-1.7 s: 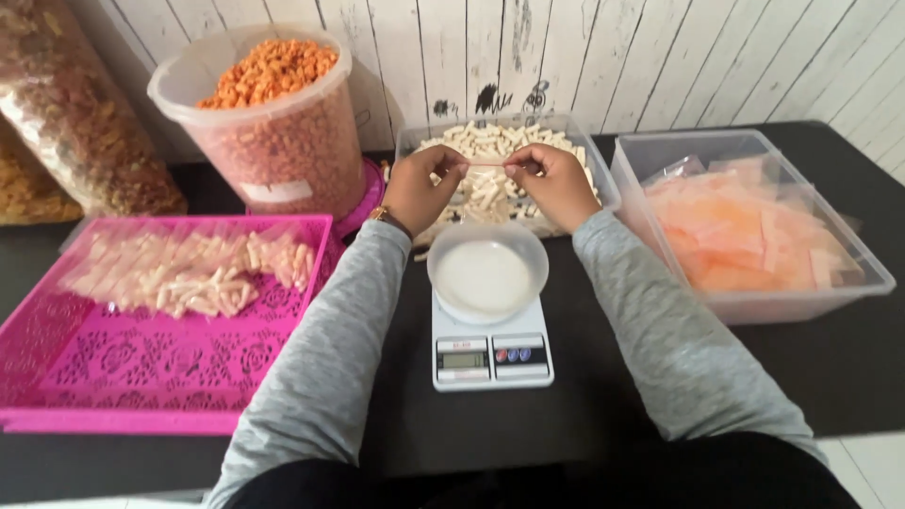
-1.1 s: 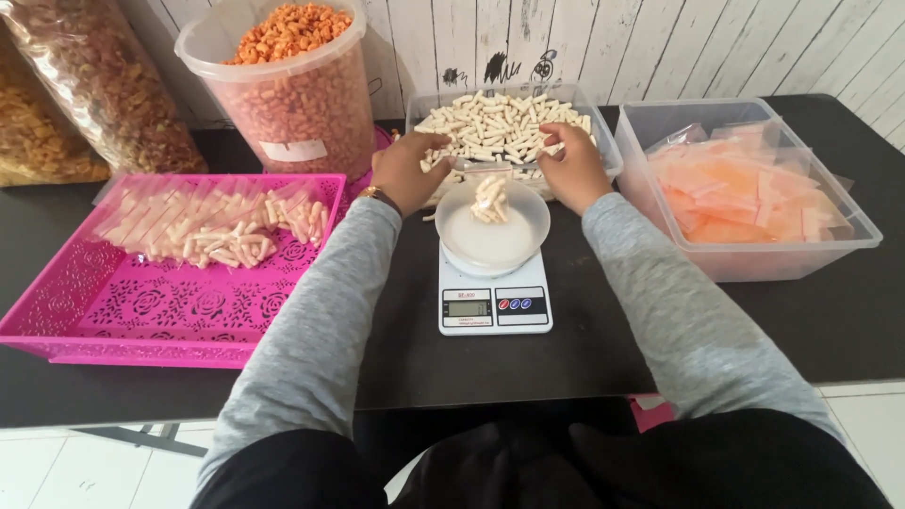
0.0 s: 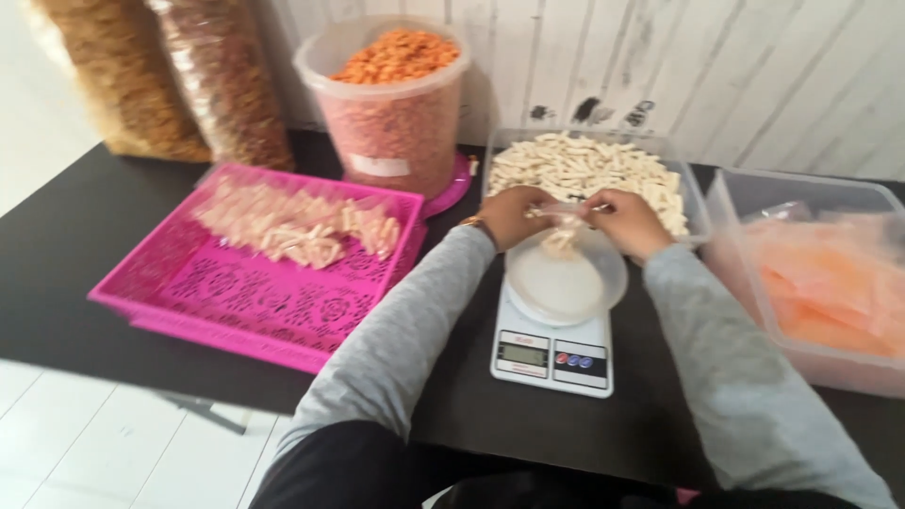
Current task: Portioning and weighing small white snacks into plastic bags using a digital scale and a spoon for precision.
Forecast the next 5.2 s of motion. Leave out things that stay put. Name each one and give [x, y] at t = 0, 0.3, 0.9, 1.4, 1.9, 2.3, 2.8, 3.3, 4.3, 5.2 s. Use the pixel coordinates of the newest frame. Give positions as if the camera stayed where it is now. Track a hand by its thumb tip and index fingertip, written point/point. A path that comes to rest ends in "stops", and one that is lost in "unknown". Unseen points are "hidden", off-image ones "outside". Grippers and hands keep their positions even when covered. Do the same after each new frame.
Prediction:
small clear bag filled with white snacks: [561, 233] [517, 221] [342, 253] [337, 243] [349, 238] stops
small clear zip bag: hidden hidden hidden hidden hidden hidden [785, 253] [811, 229] [564, 187] [569, 177]
left hand: [557, 221]/[556, 202] [517, 203]/[517, 195] [332, 240]/[326, 234] [323, 234]/[320, 217] [412, 202]/[410, 189] [603, 226]/[602, 214] [759, 269]/[784, 227] [796, 222]/[789, 222] [559, 190]/[548, 188] [568, 194]/[556, 145]
right hand: [581, 210]/[582, 205] [549, 193]/[554, 181] [345, 289]/[335, 279] [348, 293]/[351, 272] [460, 236]/[456, 223] [739, 234]/[749, 230] [804, 259]/[790, 245] [830, 223]/[844, 204] [586, 198]/[583, 186] [597, 195]/[596, 182]

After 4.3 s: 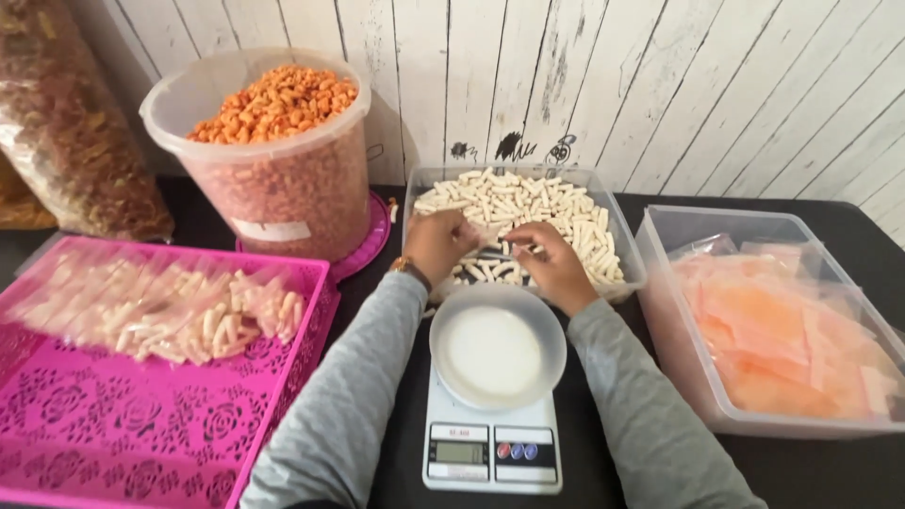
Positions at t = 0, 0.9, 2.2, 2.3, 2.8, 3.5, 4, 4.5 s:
small clear zip bag: [488, 238] [491, 227] [471, 225] [470, 226] [456, 218] [457, 220] [449, 216] [461, 223]
metal spoon: [495, 256] [495, 256] [495, 256] [511, 254] [508, 253] [500, 258] [509, 254] [555, 224]
left hand: [483, 240]/[470, 238] [492, 246]/[475, 190] [481, 253]/[475, 201] [482, 253]/[475, 203] [475, 240]/[455, 196] [477, 244]/[455, 198] [471, 228]/[449, 194] [482, 246]/[462, 204]
right hand: [512, 250]/[507, 236] [524, 246]/[521, 232] [540, 256]/[542, 243] [540, 262]/[541, 246] [542, 255]/[538, 249] [524, 245]/[514, 247] [544, 234]/[535, 237] [616, 208]/[601, 214]

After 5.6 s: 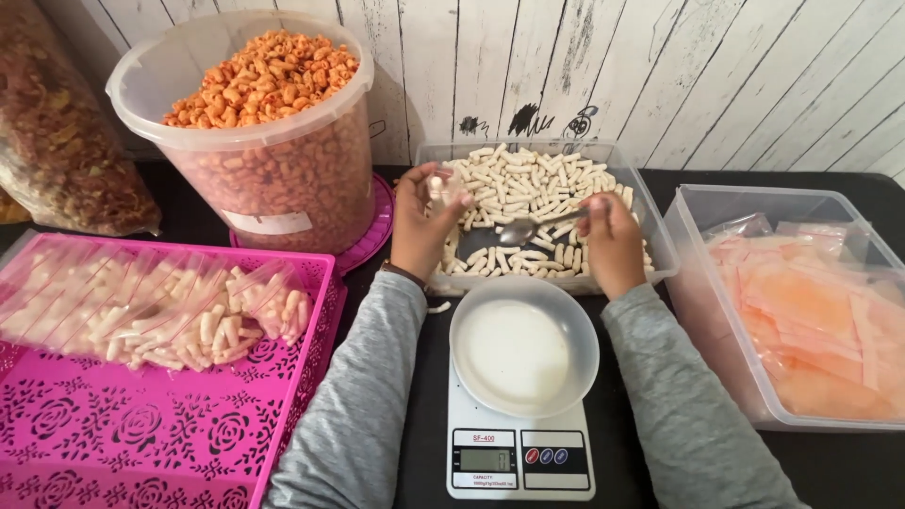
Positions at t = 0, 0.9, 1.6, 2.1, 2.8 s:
small clear zip bag: [445, 192] [486, 225] [489, 228] [479, 214] [483, 215]
metal spoon: [552, 221] [578, 213] [555, 206] [567, 196] [545, 202]
left hand: [469, 202]/[431, 167] [499, 248]/[485, 207] [505, 253]/[491, 209] [501, 232]/[481, 187] [491, 238]/[478, 194]
right hand: [601, 200]/[582, 210] [636, 194]/[619, 200] [606, 185]/[590, 194] [650, 183]/[627, 186] [594, 210]/[579, 209]

